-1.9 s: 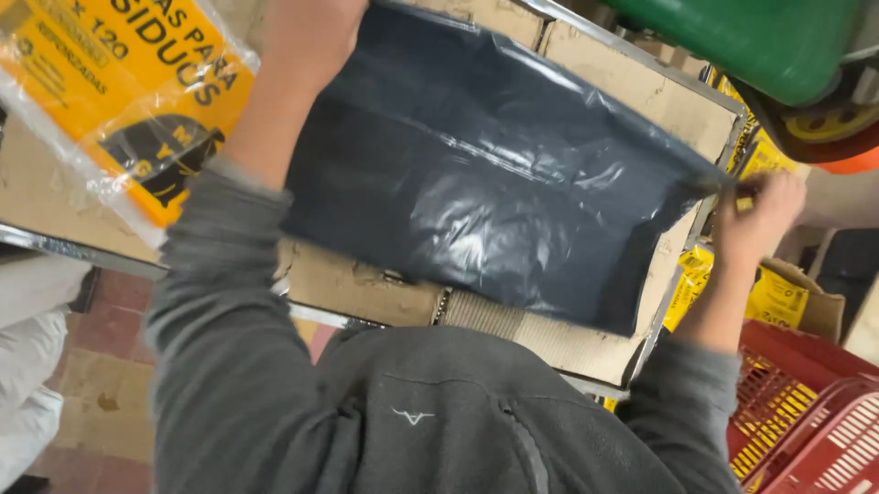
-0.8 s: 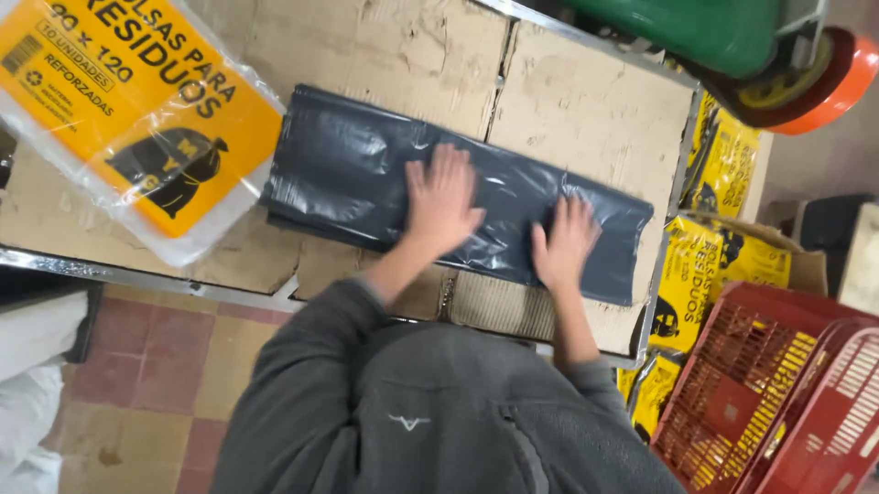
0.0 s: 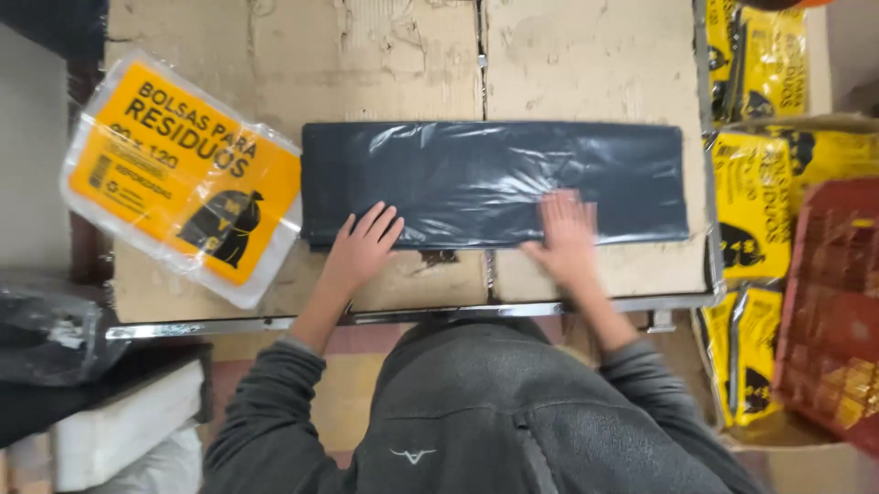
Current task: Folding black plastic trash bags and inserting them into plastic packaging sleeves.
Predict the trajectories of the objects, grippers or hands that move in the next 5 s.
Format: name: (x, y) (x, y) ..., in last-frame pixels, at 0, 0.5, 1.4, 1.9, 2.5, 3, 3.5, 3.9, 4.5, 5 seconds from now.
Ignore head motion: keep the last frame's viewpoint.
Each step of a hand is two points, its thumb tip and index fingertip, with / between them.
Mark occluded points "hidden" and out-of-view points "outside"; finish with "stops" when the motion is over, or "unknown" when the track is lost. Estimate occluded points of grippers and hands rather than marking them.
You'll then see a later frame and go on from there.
black plastic trash bag: (492, 184) (543, 226) (566, 240) (558, 238) (500, 248) (427, 250) (740, 217) (584, 320) (595, 253) (534, 245)
yellow printed packaging sleeve: (181, 178) (181, 178) (181, 178) (105, 217) (150, 189) (343, 210) (538, 92) (551, 110) (553, 96) (562, 87)
left hand: (395, 251)/(400, 217) (503, 240)/(499, 243) (566, 200)/(557, 187) (212, 271)/(198, 263) (212, 223)/(208, 219) (406, 259)/(408, 249) (515, 180)/(515, 173) (531, 189)/(529, 176) (490, 197)/(489, 192) (468, 186)/(472, 170)
right hand: (509, 240)/(537, 191) (502, 291)/(493, 279) (626, 246)/(668, 213) (596, 226)/(602, 227) (559, 260)/(560, 263) (446, 242)/(438, 237) (756, 276)/(765, 272) (653, 359)/(646, 352) (628, 316)/(618, 306) (602, 167)/(601, 168)

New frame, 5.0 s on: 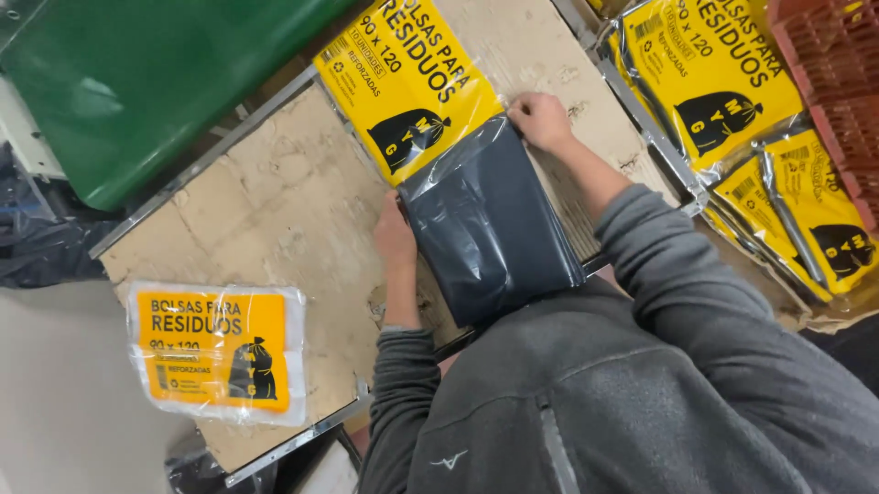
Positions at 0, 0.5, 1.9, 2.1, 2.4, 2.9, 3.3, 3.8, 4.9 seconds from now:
yellow printed packaging sleeve: (408, 85) (419, 89) hidden outside hidden hidden hidden hidden hidden
black plastic trash bag: hidden hidden (546, 111) (546, 111) (546, 111) (428, 272) (478, 309) (513, 312) (506, 164)
left hand: (401, 205)/(397, 190) (409, 223)/(402, 191) (543, 209)/(543, 190) (498, 249)/(494, 235) (464, 326)/(460, 318) (460, 342)/(486, 333) (411, 403)/(373, 394) outside (394, 316)/(380, 319)

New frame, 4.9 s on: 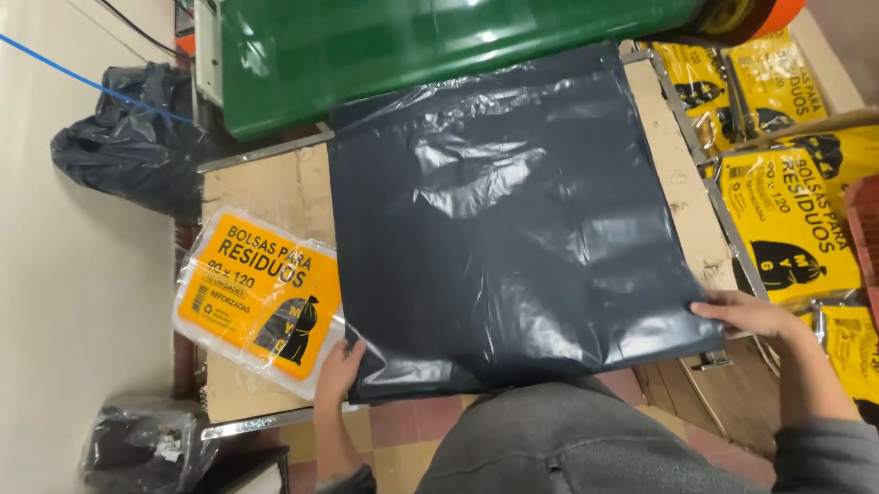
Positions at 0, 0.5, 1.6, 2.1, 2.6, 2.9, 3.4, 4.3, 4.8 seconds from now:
black plastic trash bag: (508, 226) (483, 209) (456, 225) (460, 229) (442, 215) (456, 234) (492, 257) (545, 248) (614, 244)
left hand: (362, 341)/(349, 343) (329, 230)/(317, 226) (251, 205)/(303, 209) (324, 190)/(318, 181) (335, 333)/(339, 323) (456, 288)/(447, 257) (477, 271)/(463, 228) (476, 250)/(482, 284) (519, 245)/(501, 240)
right hand: (690, 305)/(693, 307) (628, 150)/(640, 145) (624, 185)/(613, 185) (588, 141)/(589, 128) (636, 279)/(632, 270) (480, 289)/(484, 253) (481, 254)/(495, 215) (525, 323)/(521, 339) (609, 341)/(609, 351)

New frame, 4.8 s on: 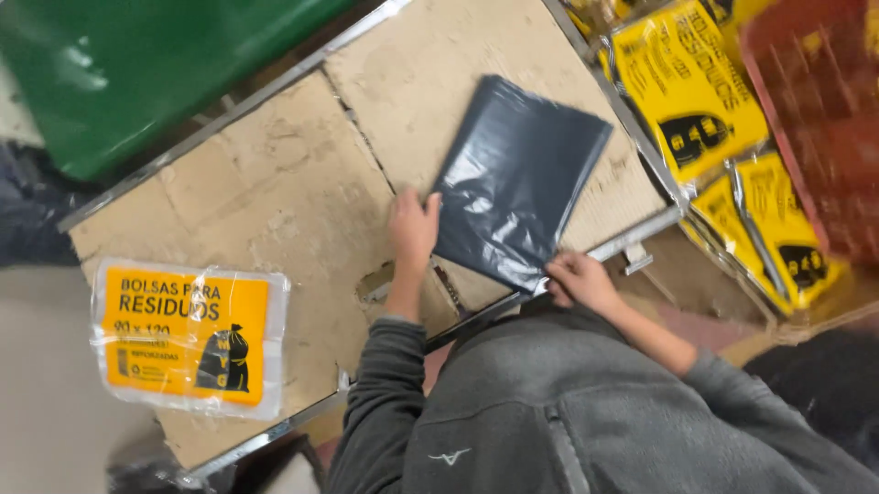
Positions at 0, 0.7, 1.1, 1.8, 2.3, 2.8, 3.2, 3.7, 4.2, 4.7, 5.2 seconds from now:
black plastic trash bag: (519, 182) (548, 197) (508, 216) (375, 332) (638, 120) (552, 277) (489, 247) (461, 265) hidden hidden hidden
yellow printed packaging sleeve: (190, 335) (209, 338) (215, 319) (279, 308) (398, 130) (389, 137) (389, 135) (396, 124) (481, 224) (622, 226) hidden
left hand: (436, 195)/(417, 194) (274, 370)/(260, 364) (269, 342)/(251, 338) (305, 365)/(306, 360) (432, 190)/(428, 185) (440, 213)/(429, 194) (379, 239)/(370, 223) (367, 246)/(360, 219) (451, 356)/(460, 331) (648, 336)/(676, 334) (409, 270)/(409, 259)
right hand: (550, 266)/(552, 274) (582, 165)/(591, 158) (546, 186)/(547, 174) (365, 293)/(363, 287) (675, 161)/(695, 143) (616, 281)/(612, 273) (541, 294)/(536, 294) (488, 163)/(491, 167) (575, 304)/(579, 303) (747, 308)/(775, 284) unknown

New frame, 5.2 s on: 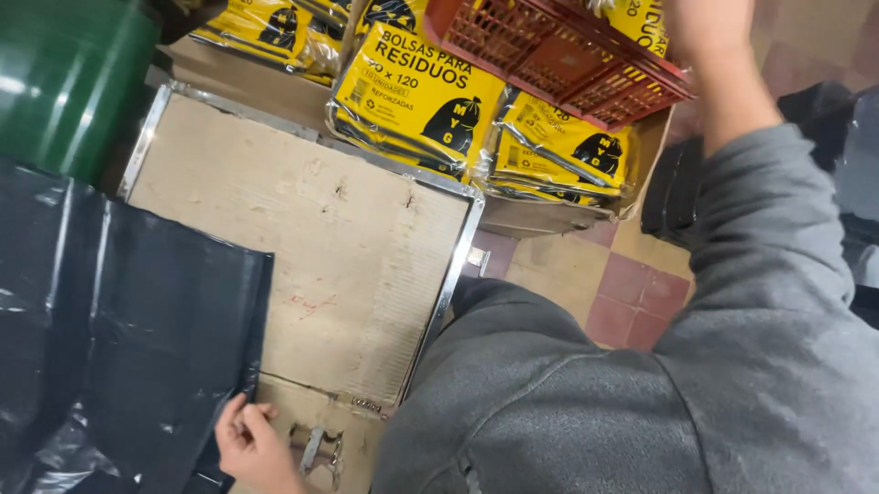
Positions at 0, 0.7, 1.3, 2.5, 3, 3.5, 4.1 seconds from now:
black plastic trash bag: (117, 343) (145, 374) outside outside (184, 318) (176, 358) (215, 370)
left hand: (249, 409)/(244, 400) (321, 440)/(319, 432) (250, 388)/(276, 348) outside outside outside (310, 424)/(265, 438)

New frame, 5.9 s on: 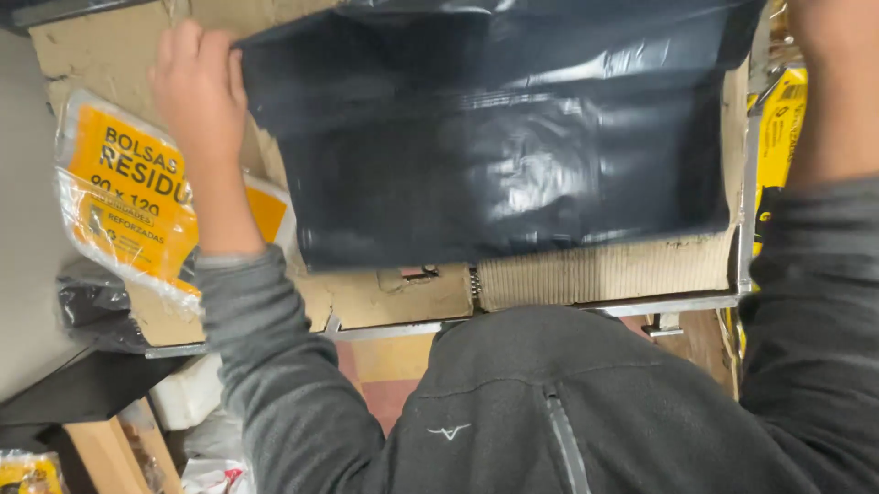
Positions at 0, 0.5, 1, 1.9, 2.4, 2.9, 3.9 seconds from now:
black plastic trash bag: (501, 137) (510, 157) (510, 153) (503, 145) (511, 165) (593, 174) (567, 234)
left hand: (234, 65)/(229, 53) (333, 251)/(333, 224) (421, 153)/(380, 107) (377, 224)/(383, 210) (401, 244)/(403, 240) (472, 170)/(490, 202) (574, 207)/(572, 190)
right hand: outside (677, 239)/(688, 223) (571, 149)/(603, 90) (444, 231)/(448, 187) (444, 245)/(442, 200) (584, 248)/(554, 244) (629, 182)/(631, 160)

